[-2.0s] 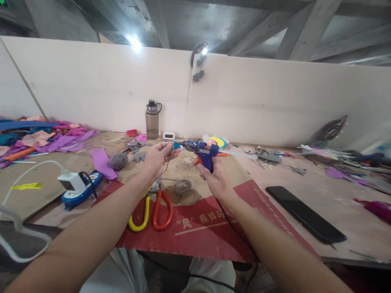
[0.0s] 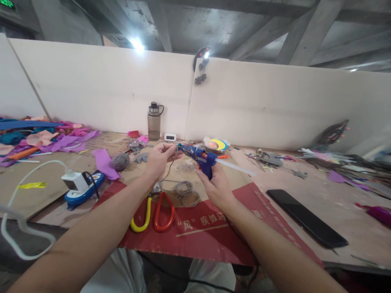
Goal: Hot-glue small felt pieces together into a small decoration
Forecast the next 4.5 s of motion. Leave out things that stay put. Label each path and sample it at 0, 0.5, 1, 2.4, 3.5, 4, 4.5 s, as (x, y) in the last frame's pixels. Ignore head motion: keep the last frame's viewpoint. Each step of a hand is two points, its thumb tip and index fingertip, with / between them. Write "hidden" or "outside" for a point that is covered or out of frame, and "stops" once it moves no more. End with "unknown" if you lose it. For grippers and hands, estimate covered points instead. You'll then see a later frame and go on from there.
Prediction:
blue hot glue gun: (204, 157) (206, 157) (206, 158) (218, 171) stops
small blue felt star: (180, 146) (180, 147) (181, 148) (179, 154) (185, 155) (185, 159) (187, 158)
left hand: (178, 147)/(174, 149) (177, 147)/(175, 149) (177, 147)/(174, 148) (182, 156)/(184, 155) (184, 154)/(182, 156) (186, 157)/(184, 159) (187, 156)/(187, 158)
right hand: (199, 170)/(199, 164) (199, 169)/(200, 165) (200, 170)/(200, 166) (184, 158)/(191, 155) (187, 155)/(188, 159) (188, 157)/(188, 160) (190, 157)/(190, 160)

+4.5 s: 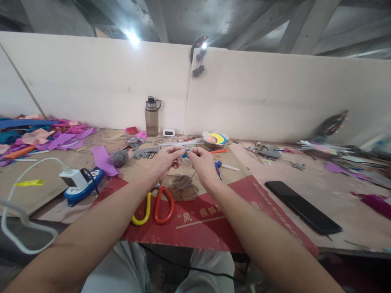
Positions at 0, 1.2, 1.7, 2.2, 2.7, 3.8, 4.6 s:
small blue felt star: (186, 152) (184, 155) (183, 157) (186, 156) (185, 157) (184, 157) (183, 160)
left hand: (186, 151)/(186, 152) (185, 155)/(183, 155) (180, 157)/(184, 152) (169, 149)/(169, 151) (172, 151)/(166, 157) (180, 152)/(180, 152) (183, 158)/(183, 159)

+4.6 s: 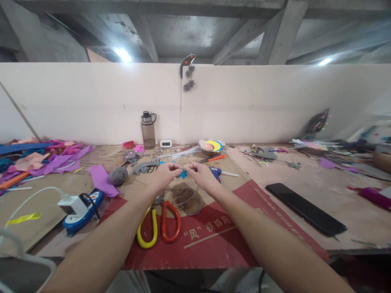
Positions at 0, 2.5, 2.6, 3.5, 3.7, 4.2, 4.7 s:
blue hot glue gun: (216, 173) (208, 170) (203, 171) (192, 157) (190, 157) stops
small blue felt star: (183, 173) (164, 153) (164, 153) (169, 160) stops
left hand: (183, 171)/(183, 172) (163, 153)/(162, 153) (162, 153)/(161, 153) (167, 158)/(166, 159) (168, 158)/(166, 159) stops
right hand: (186, 169)/(188, 173) (204, 172)/(209, 173) (202, 173)/(207, 175) (190, 166)/(188, 161) (189, 167)/(187, 157) stops

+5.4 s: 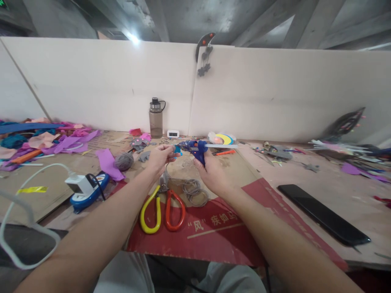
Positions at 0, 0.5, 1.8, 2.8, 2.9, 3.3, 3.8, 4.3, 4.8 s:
small blue felt star: (177, 149) (177, 149) (175, 152) (192, 155) stops
left hand: (177, 146)/(172, 148) (177, 146)/(172, 148) (182, 153)/(183, 153) (191, 153)/(190, 153) stops

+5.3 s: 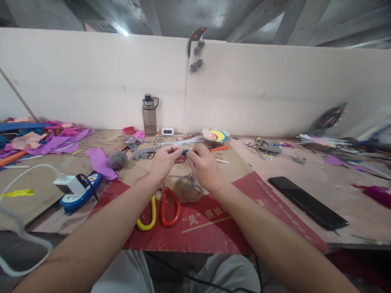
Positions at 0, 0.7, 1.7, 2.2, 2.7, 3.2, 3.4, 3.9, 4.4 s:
left hand: (185, 149)/(183, 151) (184, 149)/(183, 152) (185, 149)/(184, 153) (186, 152)/(187, 152) (185, 149)/(183, 151) (187, 151)/(184, 153) (187, 153)/(185, 153) (186, 156)/(185, 157) (186, 157)/(185, 157)
right hand: (190, 157)/(188, 161) (188, 156)/(184, 157) (190, 152)/(191, 157) (191, 151)/(193, 156) (189, 154)/(188, 154) (191, 151)/(188, 151) (191, 152)/(188, 152) (190, 155)/(189, 157) (189, 156)/(189, 158)

